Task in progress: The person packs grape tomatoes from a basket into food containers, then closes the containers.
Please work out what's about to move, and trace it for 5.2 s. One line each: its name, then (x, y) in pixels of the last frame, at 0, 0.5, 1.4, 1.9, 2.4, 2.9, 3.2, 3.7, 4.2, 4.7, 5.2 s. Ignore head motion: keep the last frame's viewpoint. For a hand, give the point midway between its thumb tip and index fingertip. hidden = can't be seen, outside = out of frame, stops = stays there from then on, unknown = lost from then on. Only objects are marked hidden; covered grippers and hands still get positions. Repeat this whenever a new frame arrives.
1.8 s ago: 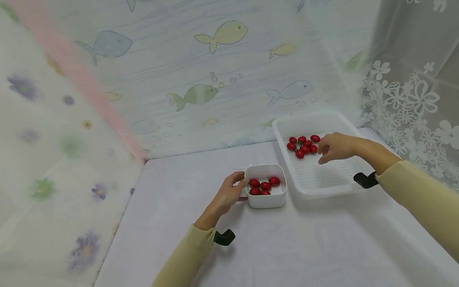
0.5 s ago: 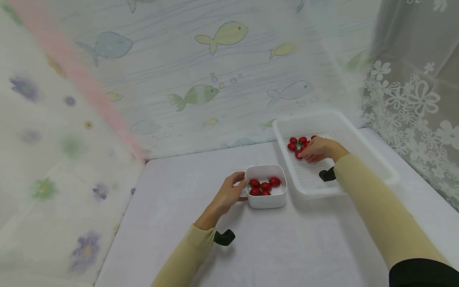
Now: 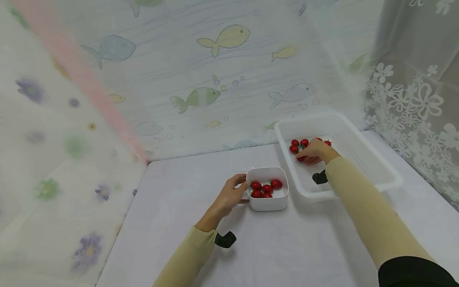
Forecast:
red grape tomato: (301, 158) (300, 158) (301, 156) (301, 156) (300, 154) (296, 153) (295, 153) (290, 159) (282, 170) (274, 177) (270, 184)
right hand: (298, 156) (298, 157) (298, 156) (298, 155) (296, 153) (295, 153) (293, 154) (290, 162) (280, 172) (271, 180) (268, 186)

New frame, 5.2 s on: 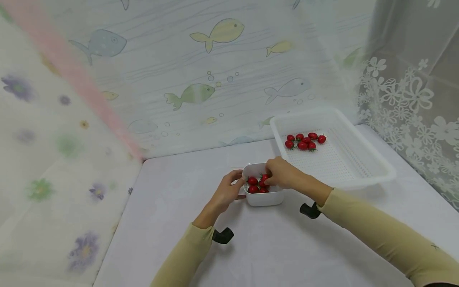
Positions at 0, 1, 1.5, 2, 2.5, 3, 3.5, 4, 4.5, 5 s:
red grape tomato: (265, 179) (268, 185) stops
right hand: (263, 182) (254, 179) (266, 184) (273, 179) (288, 168) (307, 149) (319, 134) (323, 134) (322, 138) (321, 140)

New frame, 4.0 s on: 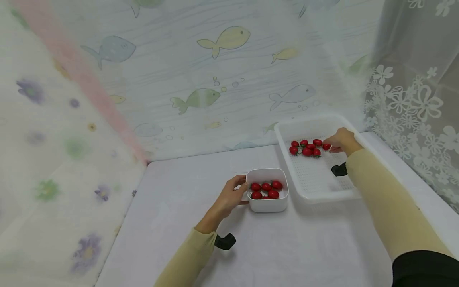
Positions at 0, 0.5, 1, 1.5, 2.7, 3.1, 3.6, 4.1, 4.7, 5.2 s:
red grape tomato: (326, 146) (326, 147) (325, 147) (323, 144) (318, 138) (316, 140) (310, 148) (300, 157) (287, 173) (278, 181)
right hand: (328, 140) (327, 144) (326, 146) (321, 144) (317, 139) (314, 142) (309, 150) (299, 160) (286, 176) (276, 185)

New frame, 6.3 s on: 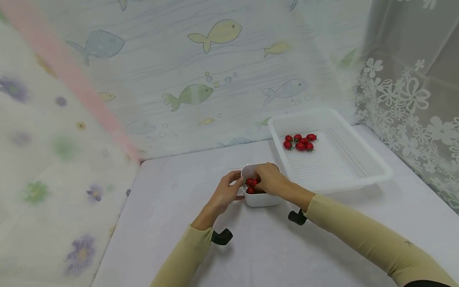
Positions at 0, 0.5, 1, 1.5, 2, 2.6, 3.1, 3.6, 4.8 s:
right hand: (252, 184) (252, 183) (252, 181) (263, 187) (274, 182) (296, 160) (300, 142) (298, 143) (295, 150)

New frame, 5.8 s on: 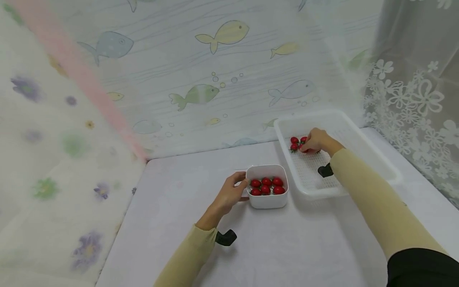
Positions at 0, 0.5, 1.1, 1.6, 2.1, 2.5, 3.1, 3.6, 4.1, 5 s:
red grape tomato: (304, 149) (307, 147) (308, 146) (308, 145) (308, 145) (307, 148) (303, 157) (296, 166) (288, 170) (263, 179)
right hand: (301, 149) (305, 147) (306, 146) (307, 146) (308, 147) (306, 151) (302, 160) (295, 170) (286, 174) (259, 182)

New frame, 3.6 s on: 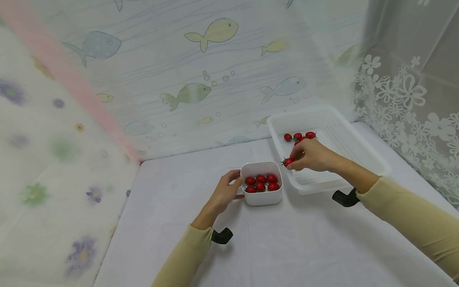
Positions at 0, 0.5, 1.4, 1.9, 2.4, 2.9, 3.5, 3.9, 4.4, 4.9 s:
red grape tomato: (288, 163) (279, 166) (256, 176) (251, 180) stops
right hand: (287, 166) (278, 170) (252, 179) (248, 182) (248, 182) (250, 182) (260, 184) (271, 182) (284, 175) (301, 151)

